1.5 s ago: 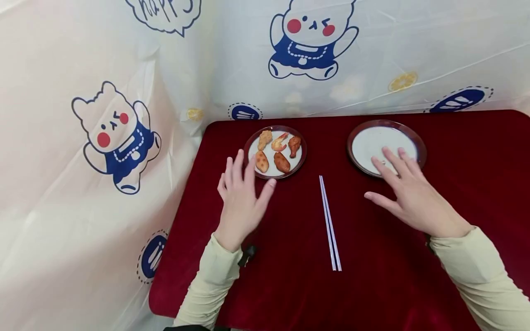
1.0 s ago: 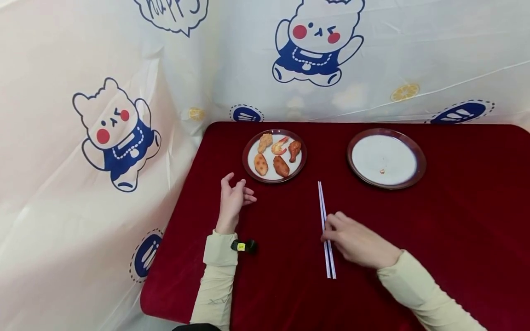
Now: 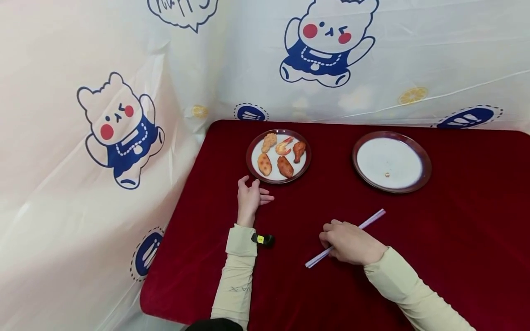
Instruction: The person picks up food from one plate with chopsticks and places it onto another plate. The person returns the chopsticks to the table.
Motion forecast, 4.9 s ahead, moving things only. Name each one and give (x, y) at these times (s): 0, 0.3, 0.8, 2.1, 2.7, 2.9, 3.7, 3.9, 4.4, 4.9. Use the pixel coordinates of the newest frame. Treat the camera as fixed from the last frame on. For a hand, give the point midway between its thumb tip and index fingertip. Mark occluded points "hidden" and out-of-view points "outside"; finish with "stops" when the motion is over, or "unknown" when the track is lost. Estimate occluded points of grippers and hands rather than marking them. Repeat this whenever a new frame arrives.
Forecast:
pair of lavender chopsticks: (345, 239) (346, 241) (329, 208) (339, 198) (338, 198) (337, 198) (339, 200) stops
right hand: (324, 253) (323, 253) (324, 215) (331, 195) (330, 193) (329, 194) (327, 197) (332, 196) (330, 200) (326, 199)

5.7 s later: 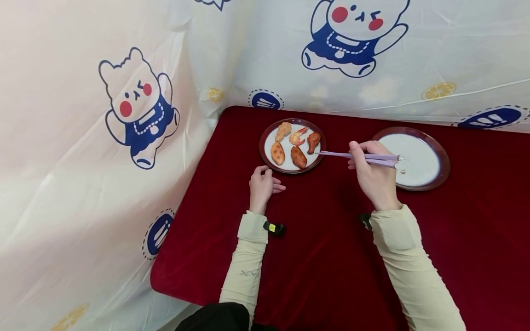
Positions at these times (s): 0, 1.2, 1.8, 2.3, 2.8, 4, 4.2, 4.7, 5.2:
pair of lavender chopsticks: (359, 157) (336, 153) (335, 162) (337, 170) (337, 172) (341, 172) (343, 173) (351, 172) (366, 170)
dark brown chicken drumstick: (314, 142) (314, 142) (313, 143) (312, 146) (311, 145) (314, 143) (315, 142) (325, 138) (342, 131)
right hand: (343, 148) (322, 143) (320, 156) (323, 164) (322, 167) (326, 166) (328, 166) (337, 165) (355, 162)

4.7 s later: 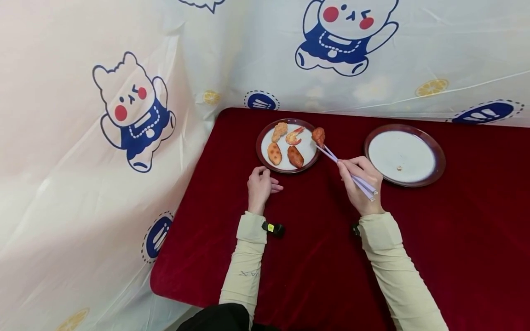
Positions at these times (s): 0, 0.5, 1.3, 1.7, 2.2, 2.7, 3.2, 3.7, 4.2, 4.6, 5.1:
pair of lavender chopsticks: (346, 170) (361, 168) (397, 170) (415, 171) (417, 172) (413, 169) (409, 166) (407, 163) (409, 162) (412, 161) (416, 160)
dark brown chicken drumstick: (319, 137) (335, 130) (373, 129) (392, 131) (394, 134) (391, 136) stops
right hand: (332, 163) (350, 160) (386, 160) (404, 161) (406, 160) (401, 158) (398, 155) (395, 152) (398, 151) (403, 148) (406, 146)

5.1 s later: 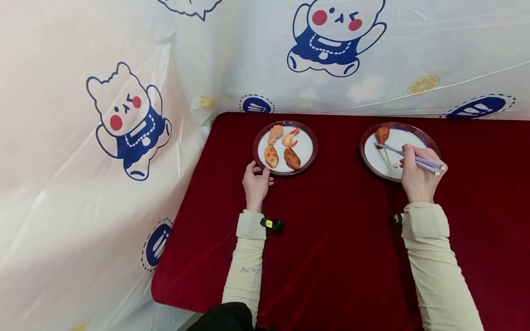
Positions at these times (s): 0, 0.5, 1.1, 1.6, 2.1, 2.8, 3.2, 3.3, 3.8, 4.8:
pair of lavender chopsticks: (410, 157) (413, 160) (417, 170) (417, 169) (417, 170) (398, 165) (352, 158) (340, 158) (313, 155) (336, 152)
shrimp with red tail: (290, 139) (290, 139) (290, 139) (290, 139) (290, 139) (290, 139) (290, 139) (290, 139) (290, 139) (307, 146)
right hand: (400, 144) (404, 147) (406, 157) (406, 156) (407, 157) (387, 153) (338, 149) (327, 150) (298, 148) (320, 144)

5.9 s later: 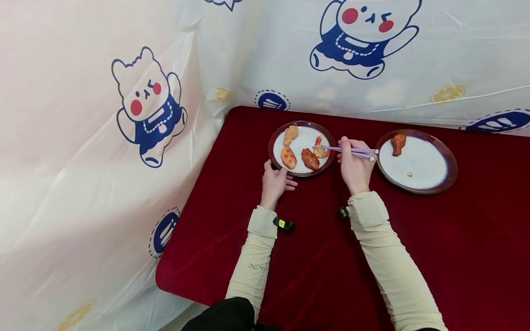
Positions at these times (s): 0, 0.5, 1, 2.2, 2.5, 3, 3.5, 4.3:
pair of lavender chopsticks: (345, 151) (341, 153) (347, 155) (352, 158) (358, 158) (388, 160) (435, 168) (472, 182)
shrimp with red tail: (320, 149) (321, 148) (322, 143) (324, 139) (327, 136) (354, 134) (394, 137) (428, 149)
right hand: (334, 138) (328, 142) (334, 145) (338, 149) (345, 148) (378, 148) (425, 153) (466, 167)

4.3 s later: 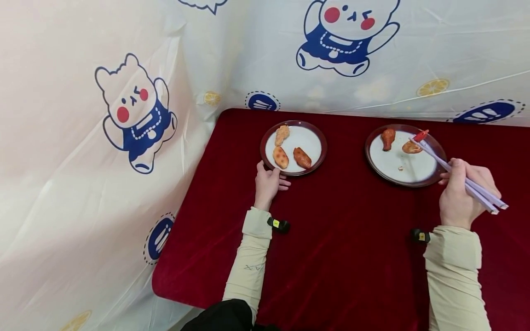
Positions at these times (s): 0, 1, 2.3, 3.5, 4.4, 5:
pair of lavender chopsticks: (457, 174) (448, 165) (433, 158) (440, 158) (409, 154) (353, 158)
right hand: (451, 159) (441, 151) (425, 146) (432, 143) (400, 140) (338, 147)

